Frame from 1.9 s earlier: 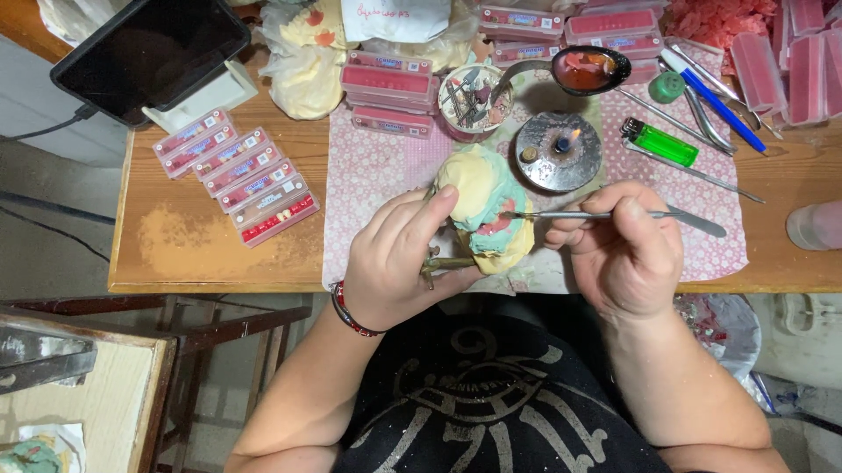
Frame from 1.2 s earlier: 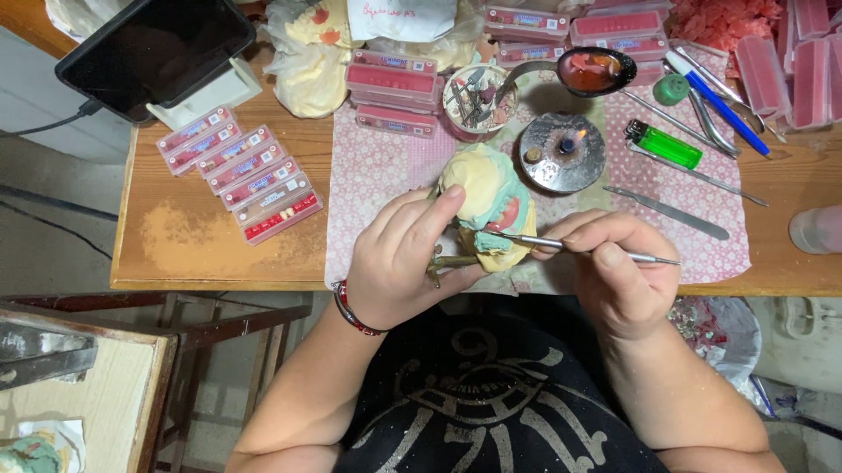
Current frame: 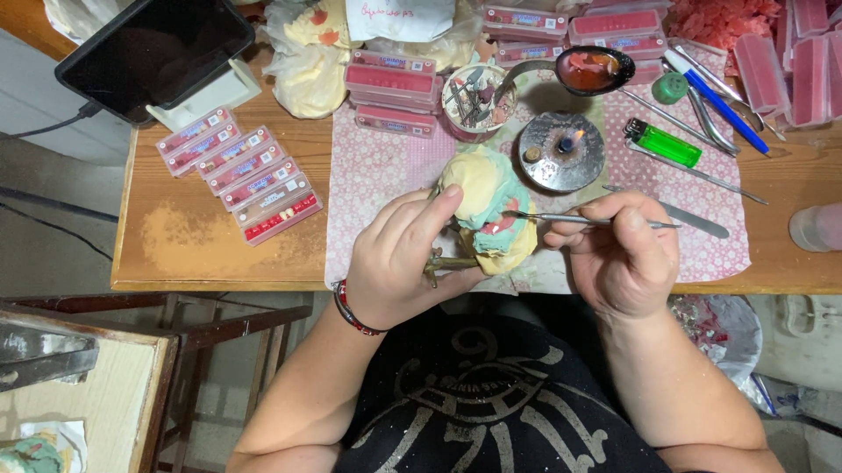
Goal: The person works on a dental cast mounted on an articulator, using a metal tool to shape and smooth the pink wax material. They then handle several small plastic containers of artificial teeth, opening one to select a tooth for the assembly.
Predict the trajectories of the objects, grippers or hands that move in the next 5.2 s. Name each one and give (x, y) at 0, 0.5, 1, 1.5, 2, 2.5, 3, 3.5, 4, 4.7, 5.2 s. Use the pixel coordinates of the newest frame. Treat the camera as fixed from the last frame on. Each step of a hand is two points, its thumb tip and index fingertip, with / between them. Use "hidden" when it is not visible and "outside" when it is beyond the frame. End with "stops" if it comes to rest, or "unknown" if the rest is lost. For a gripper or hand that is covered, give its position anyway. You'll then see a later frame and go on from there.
metal wax carving tool: (592, 219) (589, 217) (591, 211) (595, 217) (587, 233) (603, 231) (593, 245) (600, 222) (608, 207) (644, 160) (626, 211)
right hand: (623, 217)/(592, 212) (625, 207)/(595, 209) (628, 200)/(593, 203) (635, 205)/(600, 208) (618, 227)/(585, 225) (630, 230)/(603, 223) (616, 249)/(591, 239) (630, 215)/(603, 216) (637, 198)/(614, 201) (672, 152)/(644, 152) (655, 203)/(623, 205)

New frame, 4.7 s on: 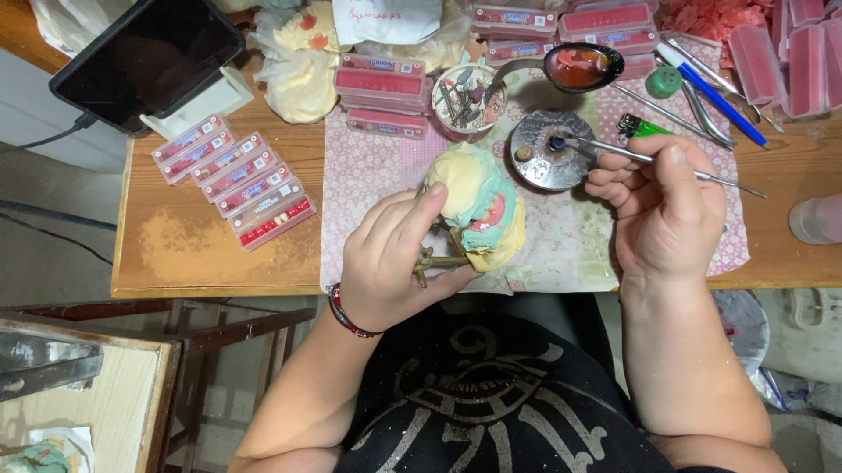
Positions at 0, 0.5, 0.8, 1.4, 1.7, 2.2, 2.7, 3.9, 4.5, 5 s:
dental cast on brass articulator: (471, 210) (470, 210) (470, 209) (470, 211) (471, 211) (470, 213) (471, 215) (474, 218) (483, 270) (475, 247)
metal wax carving tool: (637, 156) (618, 208) (584, 228) (576, 229) (584, 222) (570, 219) (576, 214) (707, 123) (539, 225) (573, 215)
left hand: (480, 262)/(438, 193) (481, 263)/(439, 195) (476, 263)/(444, 195) (478, 263)/(440, 196) (479, 265)/(441, 196) (478, 271)/(440, 198) (477, 274)/(436, 199) (480, 268)/(437, 198) (463, 326)/(446, 234) (461, 279)/(447, 189)
right hand: (665, 148)/(637, 148) (647, 199)/(616, 202) (606, 225)/(576, 221) (599, 226)/(573, 222) (609, 218)/(583, 214) (606, 208)/(577, 210) (610, 201)/(581, 207) (714, 109)/(694, 106) (502, 324)/(535, 239) (471, 294)/(551, 257)

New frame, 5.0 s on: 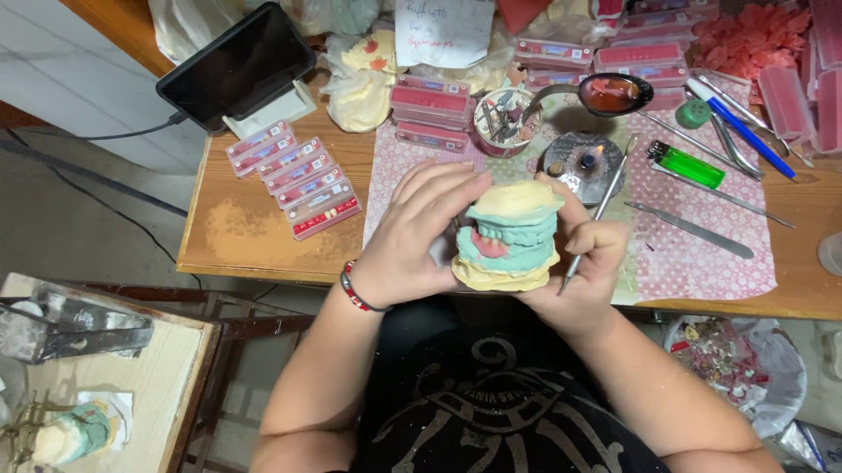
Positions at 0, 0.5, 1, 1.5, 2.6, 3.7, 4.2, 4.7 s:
dental cast on brass articulator: (507, 236) (492, 240) (493, 242) (492, 244) (476, 224) (469, 169) stops
metal wax carving tool: (599, 213) (590, 224) (592, 235) (588, 239) (545, 205) (642, 199) (644, 203) (551, 262)
left hand: (491, 266)/(485, 182) (492, 268)/(485, 183) (484, 270)/(485, 186) (487, 276)/(484, 186) (467, 247)/(486, 183) (476, 107)/(481, 78) (503, 258)/(460, 210) (482, 243)/(472, 219)
right hand: (499, 281)/(576, 250) (493, 277)/(569, 263) (492, 285)/(560, 275) (489, 289)/(560, 277) (471, 283)/(526, 242) (642, 200)/(631, 171) (643, 201)/(631, 173) (537, 262)/(565, 266)

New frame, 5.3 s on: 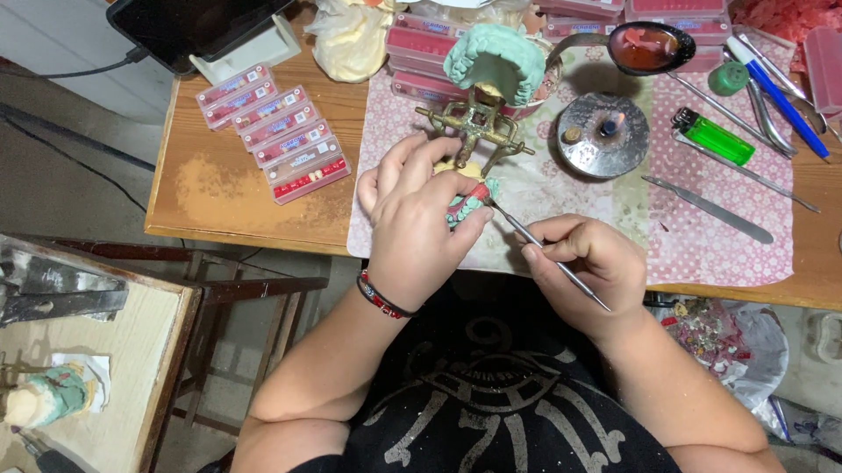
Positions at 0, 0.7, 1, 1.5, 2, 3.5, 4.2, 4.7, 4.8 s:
dental cast on brass articulator: (479, 131) (479, 133) (479, 132) (478, 132) (477, 131) (476, 130) (478, 130) (487, 131) (498, 132)
metal wax carving tool: (546, 252) (532, 258) (517, 254) (555, 231) (565, 199) (780, 69) (757, 138) (691, 167) (696, 168)
left hand: (493, 213)/(476, 198) (487, 215)/(474, 203) (483, 214)/(473, 204) (491, 214)/(467, 200) (493, 220)/(473, 180) (481, 223)/(457, 211) (484, 219)/(455, 205) (499, 235)/(454, 175) (504, 239)/(451, 141)
right hand: (527, 250)/(549, 268) (511, 251)/(533, 267) (504, 251)/(506, 239) (527, 221)/(563, 243) (528, 212)/(528, 214) (709, 42)/(784, 39) (800, 132)/(745, 131) (688, 167)/(692, 162) (715, 167)/(709, 153)

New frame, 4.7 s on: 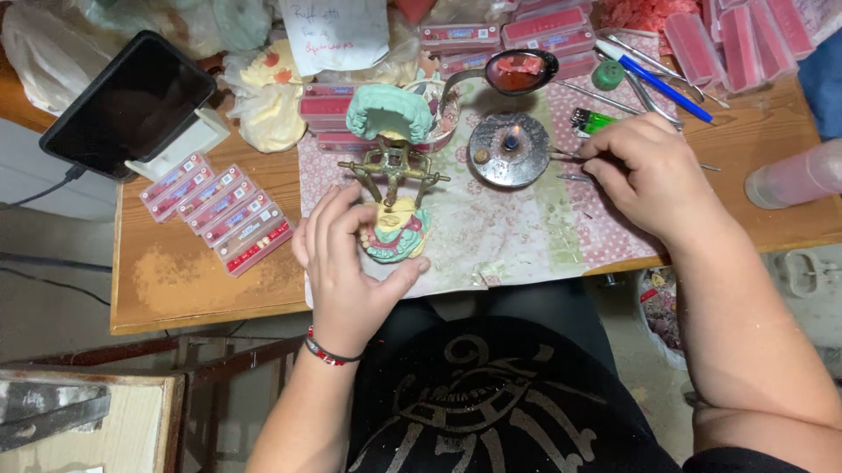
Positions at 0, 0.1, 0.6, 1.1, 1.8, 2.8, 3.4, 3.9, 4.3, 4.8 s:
dental cast on brass articulator: (392, 173) (393, 175) (391, 177) (393, 179) (371, 161) (371, 160) (374, 158) (388, 169) (391, 165) (395, 159)
flat steel scalpel: (579, 180) (579, 180) (579, 180) (579, 180) (579, 180) (579, 180) (579, 180) (579, 180) (579, 180) (606, 181)
plastic torch bottle with pink liquid: (797, 177) (797, 177) (797, 177) (742, 189) (466, 250) (460, 252) (476, 253) (774, 171) (805, 165) (711, 183)
left hand: (427, 261)/(375, 216) (423, 265)/(357, 191) (403, 163)/(396, 89) (409, 150)/(387, 95) (372, 123)/(337, 67) (371, 118)/(341, 67) (369, 116)/(344, 70) (400, 134)/(383, 85) (396, 134)/(383, 83) (396, 137)/(369, 69)
right hand: (587, 159)/(588, 154) (604, 156)/(595, 144) outside (706, 201)/(774, 159) (466, 284)/(477, 221) (467, 277)/(470, 219) (483, 279)/(485, 219) (765, 180)/(782, 159) (779, 183)/outside (625, 189)/(620, 188)

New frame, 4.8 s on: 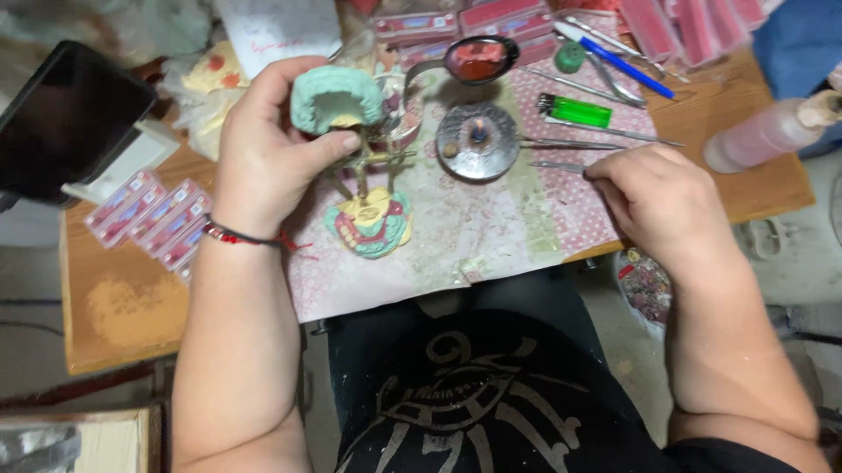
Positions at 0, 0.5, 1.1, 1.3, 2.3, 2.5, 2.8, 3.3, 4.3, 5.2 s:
dental cast on brass articulator: (360, 162) (343, 174) (351, 167) (351, 165) (355, 167) (354, 167) (348, 170) (341, 175) stops
flat steel scalpel: (579, 168) (566, 188) (434, 221) (434, 220) (432, 229) (438, 223) (448, 223) (441, 219) (438, 208) (431, 213)
left hand: (359, 139)/(323, 68) (345, 233)/(317, 210) (402, 246)/(377, 220) (402, 247)/(378, 222) (401, 244)/(382, 224) (402, 245)/(381, 223) (407, 250)/(381, 225) stops
right hand: (598, 174)/(593, 173) (600, 202)/(588, 187) (433, 226)/(432, 217) (434, 226)/(430, 214) (433, 235)/(428, 227) (438, 228)/(433, 216) (446, 233)/(440, 214) (436, 226)/(433, 205) (425, 212)/(431, 197) (432, 222)/(431, 205)

